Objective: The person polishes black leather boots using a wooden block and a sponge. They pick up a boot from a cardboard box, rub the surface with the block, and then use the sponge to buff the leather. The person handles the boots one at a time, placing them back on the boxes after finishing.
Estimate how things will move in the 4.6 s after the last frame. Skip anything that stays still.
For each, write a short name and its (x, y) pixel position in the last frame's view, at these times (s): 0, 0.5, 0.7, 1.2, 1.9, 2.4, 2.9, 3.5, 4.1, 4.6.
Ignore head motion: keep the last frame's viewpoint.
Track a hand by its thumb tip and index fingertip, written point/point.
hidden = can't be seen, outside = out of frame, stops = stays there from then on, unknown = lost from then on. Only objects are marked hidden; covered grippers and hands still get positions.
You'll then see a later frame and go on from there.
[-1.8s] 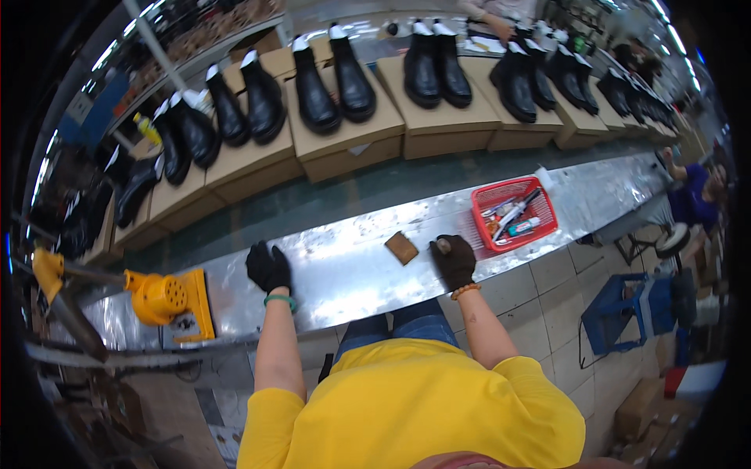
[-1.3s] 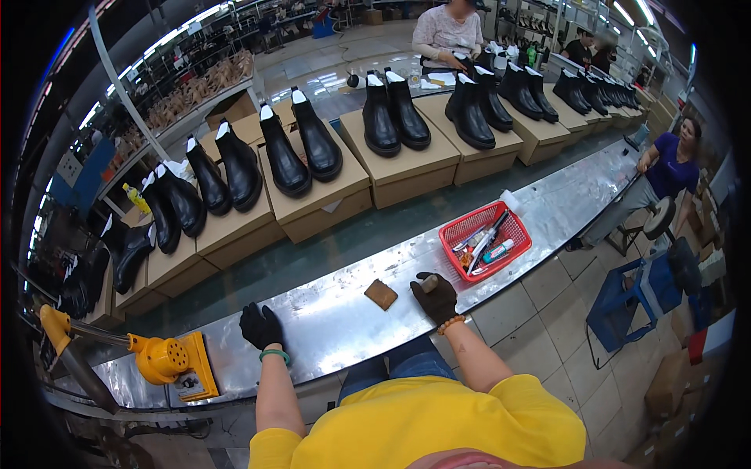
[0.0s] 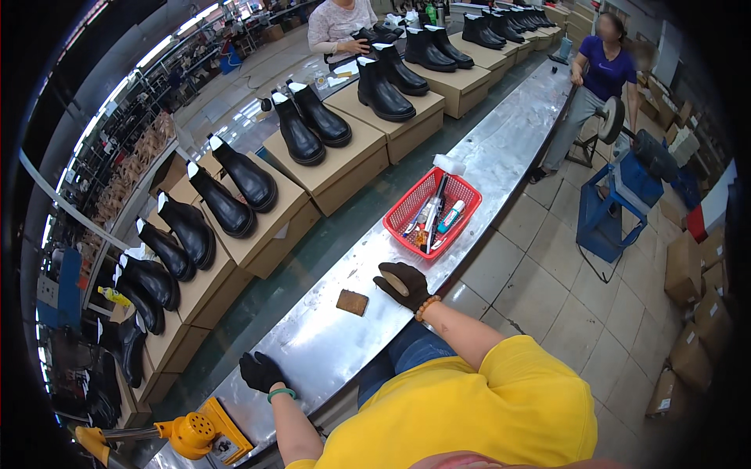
long wooden polishing block: (394, 283) (390, 285) (390, 286) (391, 285) (390, 285) (390, 286) (389, 288) (391, 287) (403, 268) (403, 277)
right hand: (376, 281)/(381, 267) (374, 282)/(377, 270) (374, 282)/(377, 269) (374, 282)/(379, 270) (375, 283)/(379, 268) (374, 283)/(378, 269) (373, 284)/(377, 271) (375, 286)/(379, 270) (388, 269)/(388, 258) (387, 277)/(388, 265)

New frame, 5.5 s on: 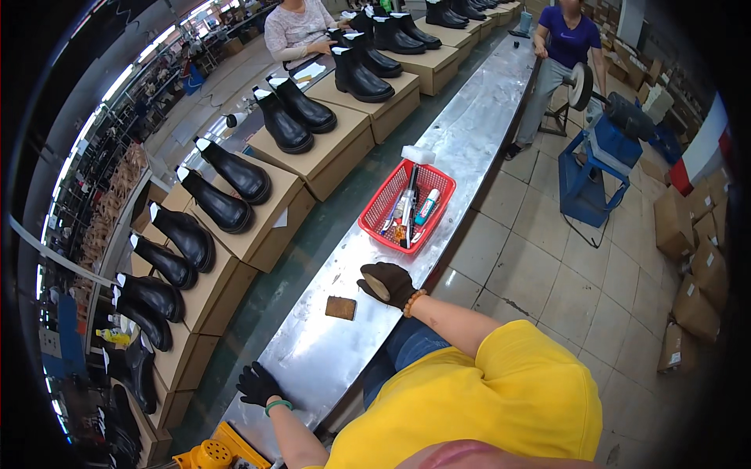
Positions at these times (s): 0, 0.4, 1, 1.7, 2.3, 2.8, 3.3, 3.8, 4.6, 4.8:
black leather ankle boot: (141, 372) (141, 372) (141, 372) (141, 372) (141, 372) (141, 372) (141, 372) (141, 372) (138, 364) (137, 355)
long wooden polishing block: (377, 285) (374, 286) (375, 282) (383, 277) (388, 269) (388, 262) (387, 265) (385, 266) (388, 276) (391, 281)
left hand: (256, 364)/(247, 369) (255, 365)/(247, 370) (254, 370)/(248, 370) (257, 366)/(248, 369) (258, 362)/(249, 366) (257, 360)/(248, 365) (257, 361)/(248, 365) (257, 361)/(248, 366) (156, 385)/(146, 402) (162, 378)/(151, 387)
right hand: (360, 284)/(363, 271) (360, 284)/(362, 271) (358, 283)/(362, 271) (366, 278)/(367, 266) (370, 273)/(370, 262) (371, 267)/(370, 257) (369, 267)/(367, 258) (368, 270)/(368, 259) (371, 276)/(369, 265) (372, 277)/(371, 265)

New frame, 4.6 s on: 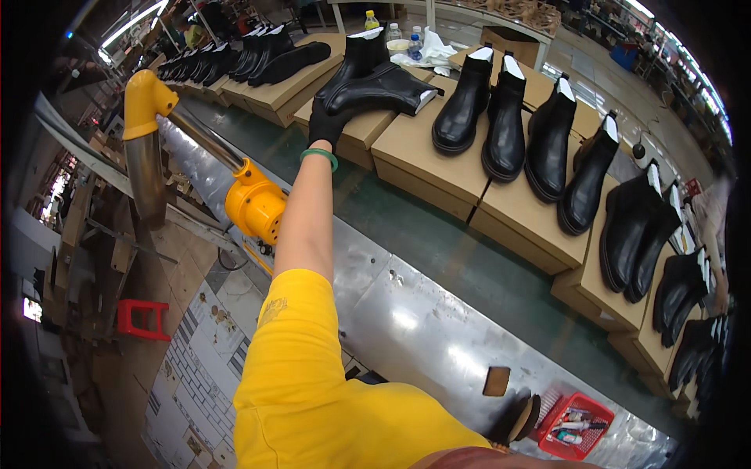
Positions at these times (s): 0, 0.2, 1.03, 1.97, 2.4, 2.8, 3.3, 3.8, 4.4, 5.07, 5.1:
black leather ankle boot: (383, 89) (394, 88) (368, 252) (423, 282) (403, 276) (391, 277) (345, 292) (302, 294) (217, 265) stops
long wooden polishing block: (523, 417) (518, 420) (523, 405) (522, 400) (521, 403) (448, 333) (385, 323) (383, 324) (443, 334) (441, 341) (441, 341)
left hand: (353, 111)/(320, 94) (366, 118)/(345, 101) (368, 193)/(359, 154) (394, 242)/(404, 229) (380, 234)/(396, 224) (373, 243)/(390, 230) (327, 276)/(361, 263) (286, 273)/(309, 263) (204, 253)/(222, 241) stops
right hand: (526, 400)/(536, 397) (525, 401)/(536, 398) (523, 388)/(533, 385) (521, 385)/(532, 381) (522, 386)/(537, 382) (431, 313)/(447, 293) (360, 305)/(377, 281) (357, 311)/(367, 289) (430, 324)/(425, 313) (426, 343)/(427, 339) (426, 343)/(428, 338)

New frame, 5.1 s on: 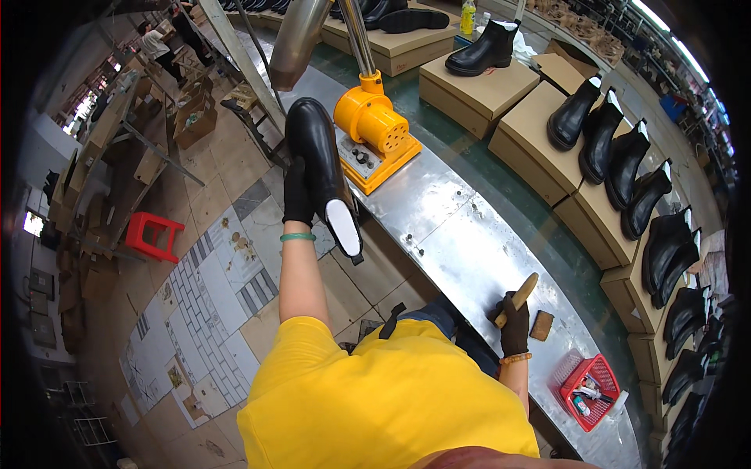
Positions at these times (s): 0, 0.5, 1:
black leather ankle boot: (323, 171) (286, 178) (412, 220)
long wooden polishing block: (518, 299) (520, 298) (537, 293)
left hand: (296, 159)/(311, 154) (271, 164)/(271, 153) (403, 197)/(414, 190)
right hand: (506, 298)/(505, 296) (523, 294)/(517, 288) (539, 292)/(539, 276)

